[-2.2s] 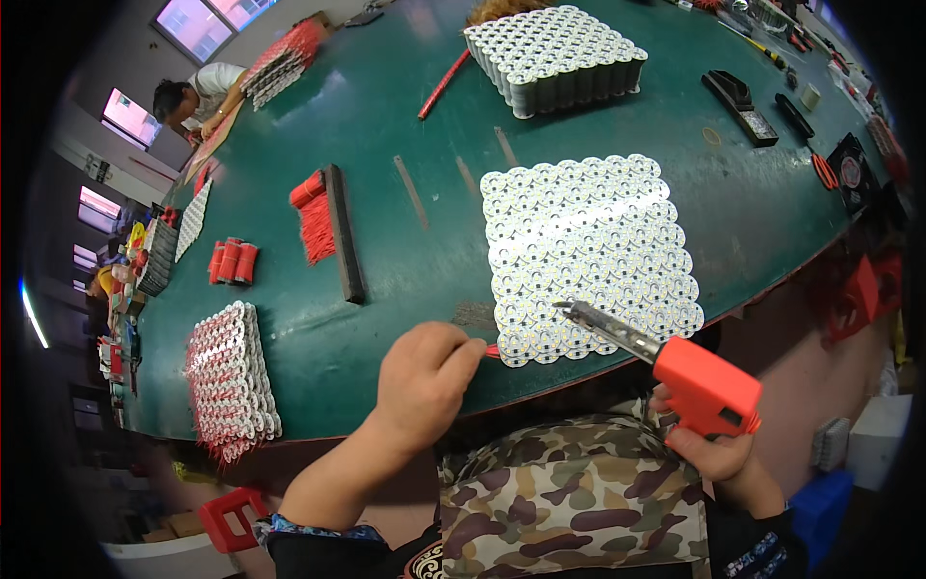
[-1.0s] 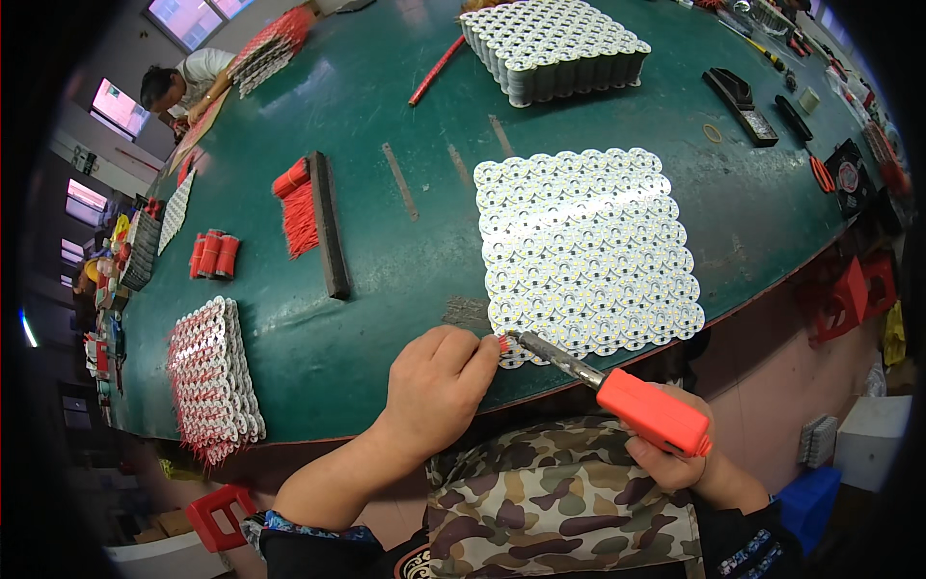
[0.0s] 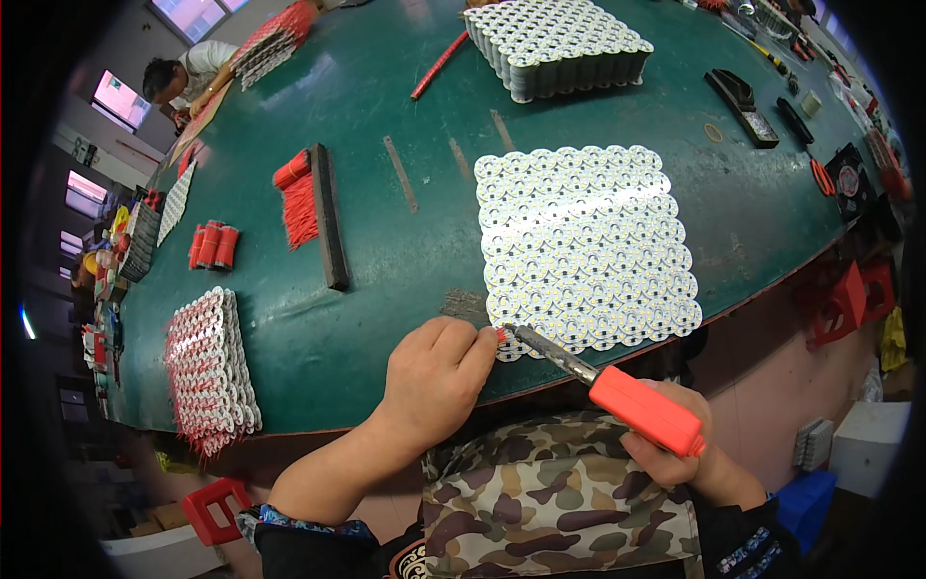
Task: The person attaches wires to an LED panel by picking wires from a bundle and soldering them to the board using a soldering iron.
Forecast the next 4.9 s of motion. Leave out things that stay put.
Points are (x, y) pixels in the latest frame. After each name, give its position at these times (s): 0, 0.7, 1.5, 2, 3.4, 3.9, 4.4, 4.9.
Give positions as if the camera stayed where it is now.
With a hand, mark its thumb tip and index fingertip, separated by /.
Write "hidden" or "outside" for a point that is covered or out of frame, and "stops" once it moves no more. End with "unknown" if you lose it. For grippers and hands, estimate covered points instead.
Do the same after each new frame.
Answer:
orange soldering gun: (625, 397) (634, 393) (623, 393) (642, 393) (635, 403) (639, 400) (653, 392) (656, 393)
small bunch of red wires: (500, 336) (500, 336) (500, 335) (499, 334) (512, 347) (512, 347) (513, 349) (534, 333)
right hand: (621, 438)/(636, 387) (628, 441)/(635, 392) (616, 441)/(627, 390) (627, 443)/(631, 400) (626, 449)/(637, 397) (633, 446)/(640, 396) (640, 445)/(642, 399) (643, 441)/(653, 391)

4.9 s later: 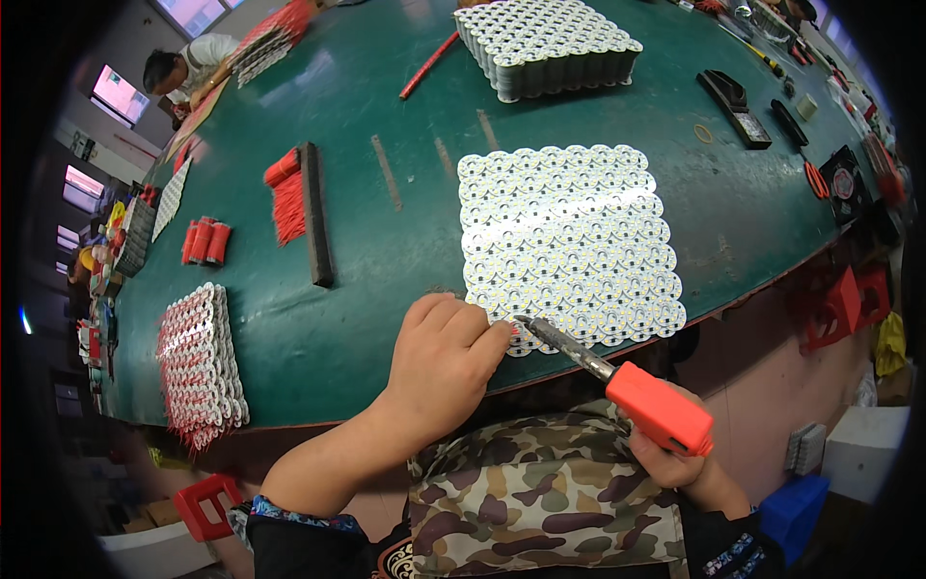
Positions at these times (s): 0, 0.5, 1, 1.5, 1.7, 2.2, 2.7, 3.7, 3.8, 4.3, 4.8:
small bunch of red wires: (514, 331) (513, 329) (511, 331) (515, 338) (518, 338) (519, 338) (516, 337) (536, 324) stops
left hand: (489, 344)/(503, 331) (488, 345)/(502, 330) (484, 344)/(502, 332) (496, 348)/(510, 338) (499, 349)/(514, 338) (500, 349)/(513, 341) (501, 352)/(511, 340) (512, 336)/(531, 327) stops
right hand: (625, 442)/(635, 392) (619, 447)/(631, 397) (632, 445)/(644, 402) (629, 450)/(641, 405) (626, 452)/(642, 402) (624, 452)/(644, 401) (634, 451)/(651, 406) (634, 446)/(656, 394) (634, 447)/(655, 393) (634, 444)/(653, 393) (642, 444)/(663, 390)

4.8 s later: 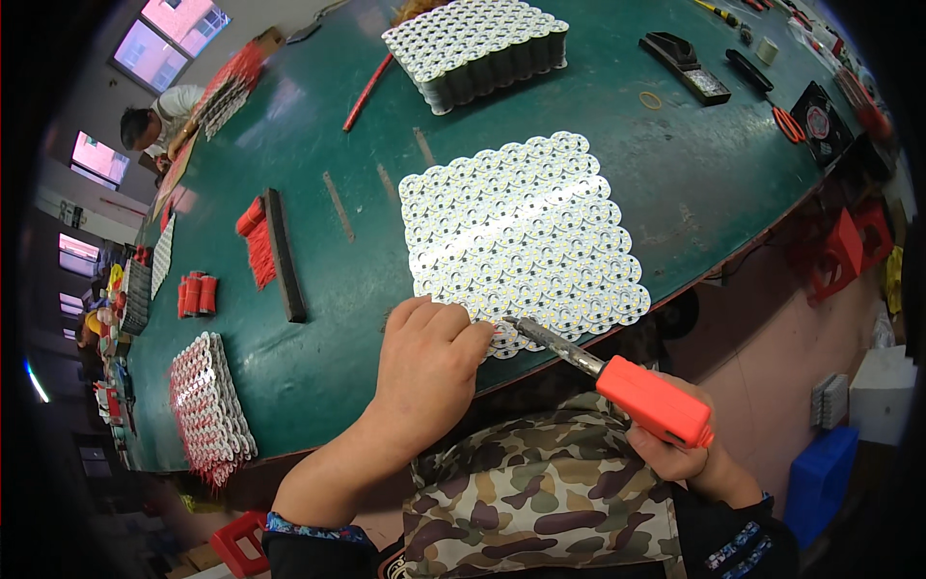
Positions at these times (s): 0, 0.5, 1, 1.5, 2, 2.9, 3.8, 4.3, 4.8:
orange soldering gun: (631, 388) (618, 388) (627, 389) (637, 390) (641, 392) (628, 404) (665, 387) (659, 386) (654, 387)
small bunch of red wires: (493, 327) (491, 330) (492, 329) (492, 331) (500, 336) (503, 336) (516, 327) stops
left hand: (473, 346)/(483, 337) (477, 342)/(483, 335) (475, 342)/(482, 333) (475, 342)/(482, 336) (487, 351)/(493, 344) (490, 349)/(496, 343) (497, 343)/(506, 333) (495, 335)/(506, 325) (497, 336)/(512, 327)
right hand: (625, 436)/(635, 380) (617, 435)/(623, 377) (618, 438)/(618, 384) (626, 436)/(642, 384) (633, 438)/(648, 387) (624, 447)/(635, 394) (653, 434)/(664, 387) (648, 433)/(665, 382) (643, 434)/(656, 382)

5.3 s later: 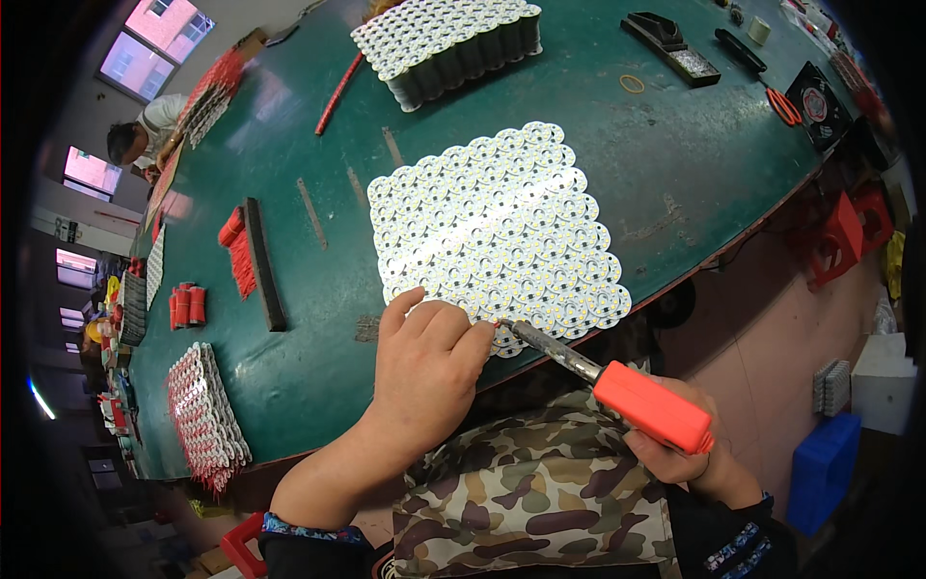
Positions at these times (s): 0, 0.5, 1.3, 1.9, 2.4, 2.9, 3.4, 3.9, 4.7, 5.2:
orange soldering gun: (629, 394) (642, 398) (625, 397) (640, 395) (649, 397) (642, 401) (634, 410) (663, 401) (634, 412) (663, 395)
small bunch of red wires: (495, 326) (496, 325) (494, 326) (495, 323) (492, 322) (501, 330) (501, 328) (500, 326) (500, 327) (471, 340)
right hand: (621, 437)/(634, 382) (626, 445)/(639, 387) (621, 439)/(633, 385) (626, 438)/(644, 383) (634, 442)/(655, 388) (631, 447)/(650, 394) (636, 451)/(642, 396) (647, 446)/(664, 395) (630, 449)/(644, 399) (643, 442)/(651, 403)

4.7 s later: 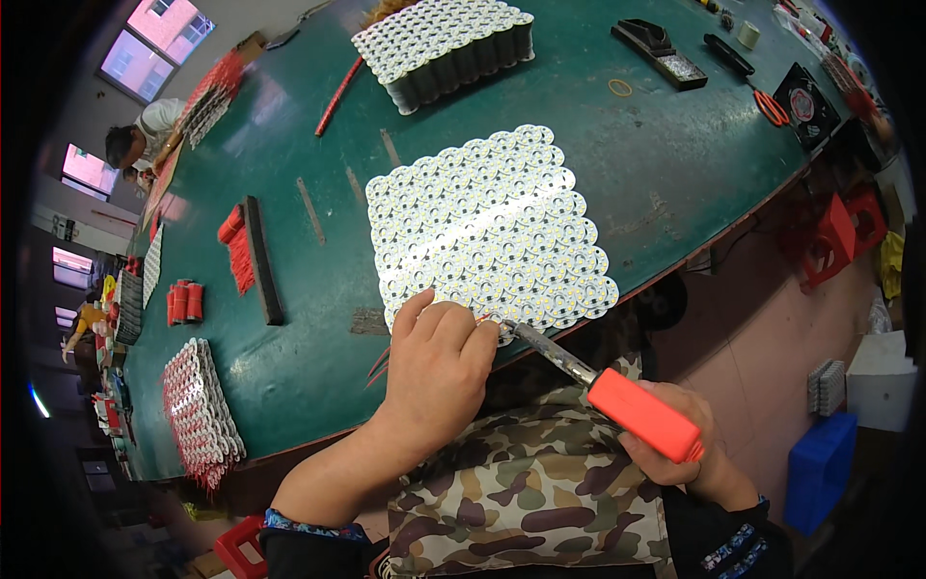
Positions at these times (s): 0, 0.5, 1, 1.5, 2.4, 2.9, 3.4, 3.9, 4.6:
orange soldering gun: (624, 401) (653, 386) (663, 356) (645, 353) (637, 359) (640, 362) (642, 365) (646, 365) (653, 363)
small bunch of red wires: (492, 320) (463, 332) (432, 344) stops
left hand: (478, 342)/(490, 329) (474, 341)/(486, 328) (256, 300)/(247, 286) (251, 279)/(251, 278) (247, 277)/(247, 270) (245, 285)/(245, 282) (240, 281)/(241, 279) (248, 288)/(254, 277) (241, 270)/(242, 269)
right hand: (621, 439)/(633, 387) (634, 434)/(640, 393) (661, 406)/(655, 375) (648, 402)/(644, 363) (640, 406)/(630, 376) unknown

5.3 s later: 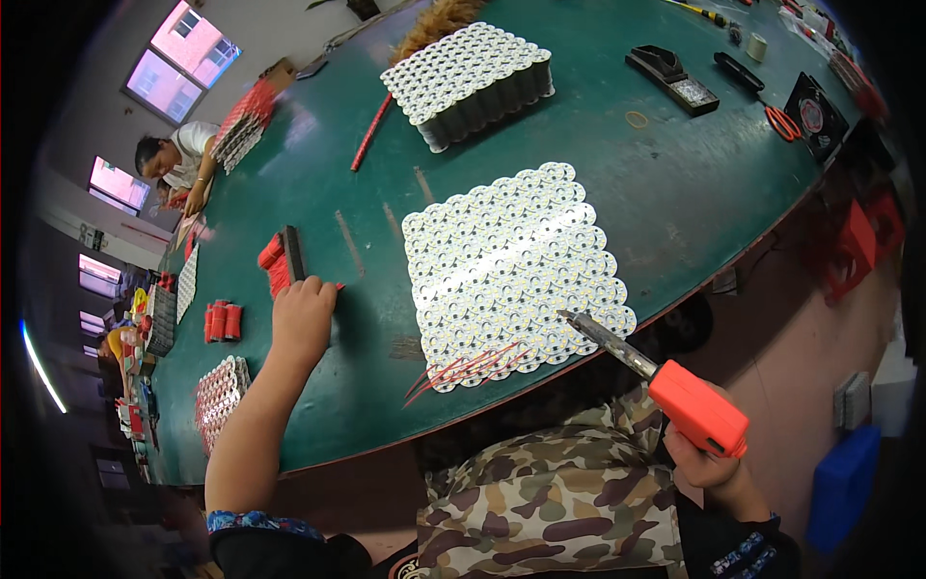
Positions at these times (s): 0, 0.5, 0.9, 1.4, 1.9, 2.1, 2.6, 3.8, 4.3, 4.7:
orange soldering gun: (679, 394) (696, 379) (680, 402) (662, 406) (661, 407) (687, 396) (689, 407) (685, 407) (677, 408) (674, 408)
small bunch of red wires: (339, 288) (508, 341) (546, 345) (545, 346) (545, 344) (545, 344) (553, 350) stops
left hand: (322, 297)/(322, 294) (475, 352)/(488, 334) (522, 365)/(534, 346) (517, 364)/(533, 345) unknown
right hand: (663, 439)/(676, 398) (695, 437)/(685, 380) (666, 442)/(675, 402) (654, 441)/(669, 390) (655, 442)/(667, 390) (664, 444)/(668, 404) (683, 440)/(683, 417) (678, 440)/(678, 420) (665, 451)/(684, 396) (663, 450)/(681, 396)

